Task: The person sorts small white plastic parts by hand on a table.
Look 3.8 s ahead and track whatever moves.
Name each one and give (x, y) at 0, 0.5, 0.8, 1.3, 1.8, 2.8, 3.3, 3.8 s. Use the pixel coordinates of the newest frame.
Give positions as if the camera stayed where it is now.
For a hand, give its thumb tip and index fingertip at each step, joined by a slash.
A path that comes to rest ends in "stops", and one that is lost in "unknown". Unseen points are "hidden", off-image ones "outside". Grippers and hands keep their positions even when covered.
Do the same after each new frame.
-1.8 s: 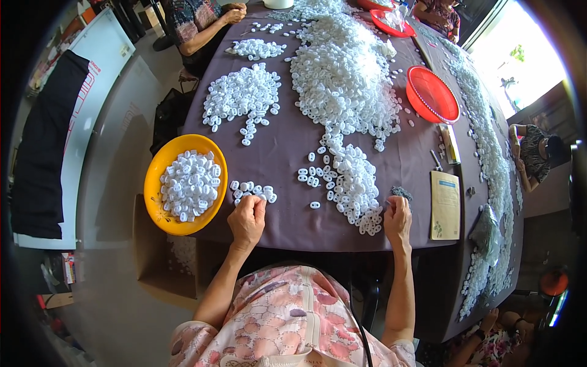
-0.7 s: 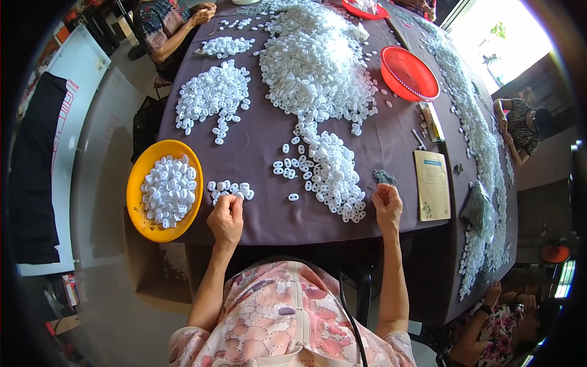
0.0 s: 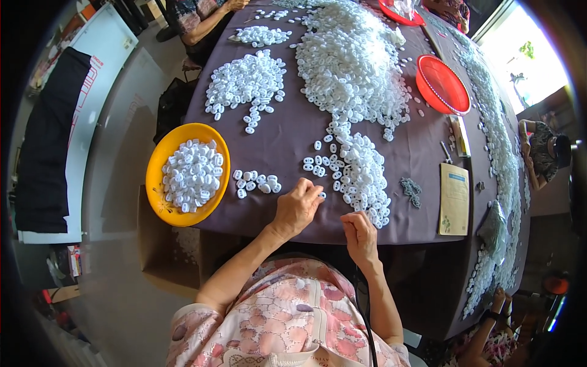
white oval two-hole plastic shell: (322, 195) hidden hidden hidden (325, 183) stops
small white plastic insert: hidden hidden hidden (335, 175) (332, 212) (330, 219) (328, 212) (329, 213)
small metal spring: (342, 218) hidden hidden hidden (337, 212) (333, 213) stops
left hand: (322, 199)/(320, 191) (330, 179)/(330, 176) (346, 170)/(345, 166) (334, 178)/(335, 183) (332, 210)/(332, 214) (329, 218)/(328, 217) (326, 210)/(326, 214) (327, 212)/(326, 215)
right hand: (349, 222)/(346, 219) (350, 216)/(347, 211) (348, 216)/(346, 210) (349, 216)/(346, 212) (341, 213)/(339, 213) (335, 215)/(332, 215) (335, 214)/(336, 207) (334, 215)/(335, 208)

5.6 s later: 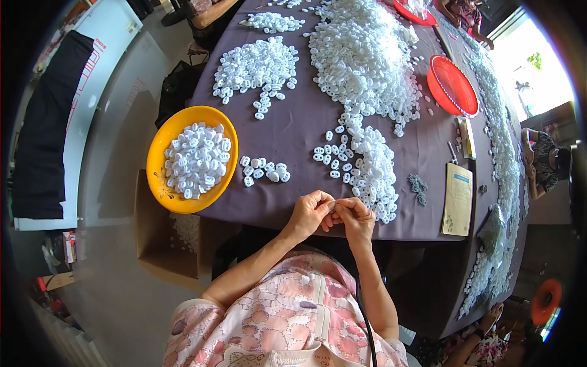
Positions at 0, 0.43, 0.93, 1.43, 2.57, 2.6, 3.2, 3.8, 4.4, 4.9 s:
white oval two-hole plastic shell: (335, 174) (334, 174) (339, 180) (338, 194) (335, 196) (335, 196) (333, 193) (334, 196) (333, 199) (332, 201)
left hand: (333, 200)/(334, 206) (326, 196)/(329, 197) (326, 194)/(328, 196) (328, 194)/(329, 198) (329, 197)/(330, 201) (329, 197)/(330, 201) (329, 191)/(333, 196) (329, 191)/(332, 198) stops
right hand: (338, 205)/(337, 204) (341, 178)/(339, 171) (341, 182)/(340, 178) (340, 193)/(337, 188) (339, 195)/(337, 189) (339, 195)/(337, 190) (334, 200)/(336, 190) (332, 202)/(335, 189) (327, 203)/(333, 192) (329, 207)/(332, 196)

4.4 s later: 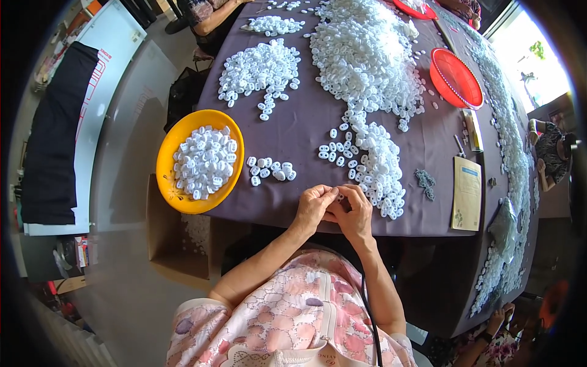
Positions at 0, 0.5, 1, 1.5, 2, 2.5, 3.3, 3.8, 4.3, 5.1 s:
left hand: (334, 188)/(339, 195) (335, 191)/(336, 199) (334, 194)/(335, 201) (333, 198)/(332, 204) (335, 194)/(336, 200) (342, 194)/(343, 200) (341, 197)/(345, 202) (337, 198)/(340, 203) stops
right hand: (333, 200)/(339, 189) (335, 204)/(339, 193) (335, 205)/(338, 194) (335, 206)/(338, 196) (336, 205)/(340, 190) (340, 207)/(341, 194) (344, 207)/(345, 196) (341, 208)/(341, 197) stops

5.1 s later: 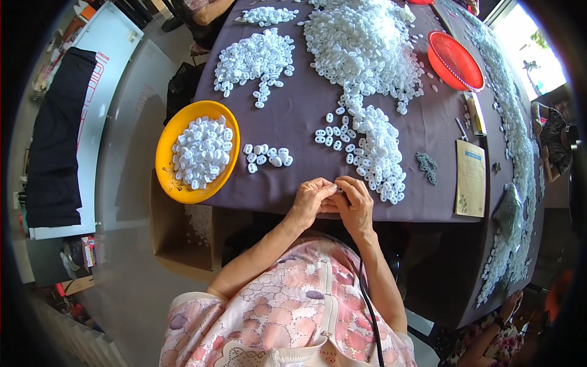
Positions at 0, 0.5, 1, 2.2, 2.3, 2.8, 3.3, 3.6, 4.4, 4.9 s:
right hand: (338, 194)/(339, 182) (347, 192)/(345, 184) (344, 196)/(346, 192) (344, 201)/(344, 195) (345, 199)/(344, 193) (347, 189)/(344, 191) stops

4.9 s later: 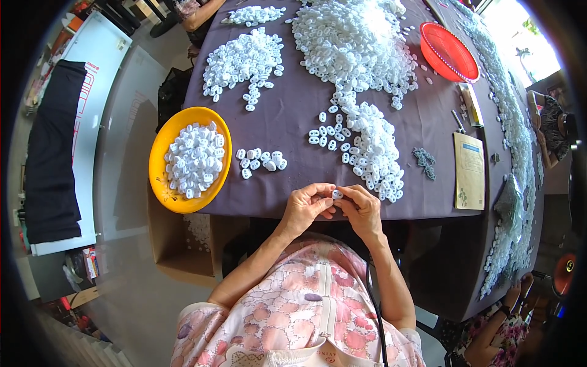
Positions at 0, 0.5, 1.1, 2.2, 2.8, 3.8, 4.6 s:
left hand: (331, 196)/(334, 187) (332, 199)/(335, 192) (331, 198)/(335, 189) (287, 173)/(289, 171) (290, 165)/(286, 157) (276, 163)/(277, 158) (332, 154)/(335, 148)
right hand: (341, 200)/(339, 188) (339, 202)/(336, 191) (339, 200)/(336, 188) (343, 197)/(340, 189) (340, 199)/(339, 190) (408, 166)/(409, 167) (413, 174)/(413, 171)

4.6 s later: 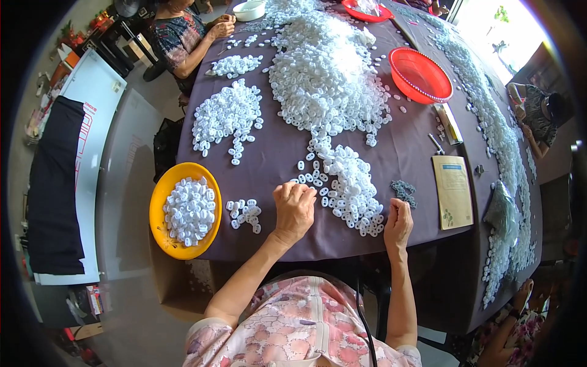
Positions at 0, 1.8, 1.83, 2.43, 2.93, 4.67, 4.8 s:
small white plastic insert: hidden hidden hidden (321, 196) (323, 229) (322, 235) (323, 236)
left hand: (313, 198)/(315, 193) (328, 172)/(329, 171) (328, 172)/(328, 172) (320, 198)/(320, 195) (322, 225)/(322, 223) (322, 233)/(322, 235) (322, 232)/(322, 235)
right hand: (394, 205)/(394, 202) (390, 205)/(390, 202) (390, 204)/(390, 202) (398, 204)/(397, 201) (332, 231)/(328, 227) (328, 235)/(325, 232) (328, 236)/(325, 232)

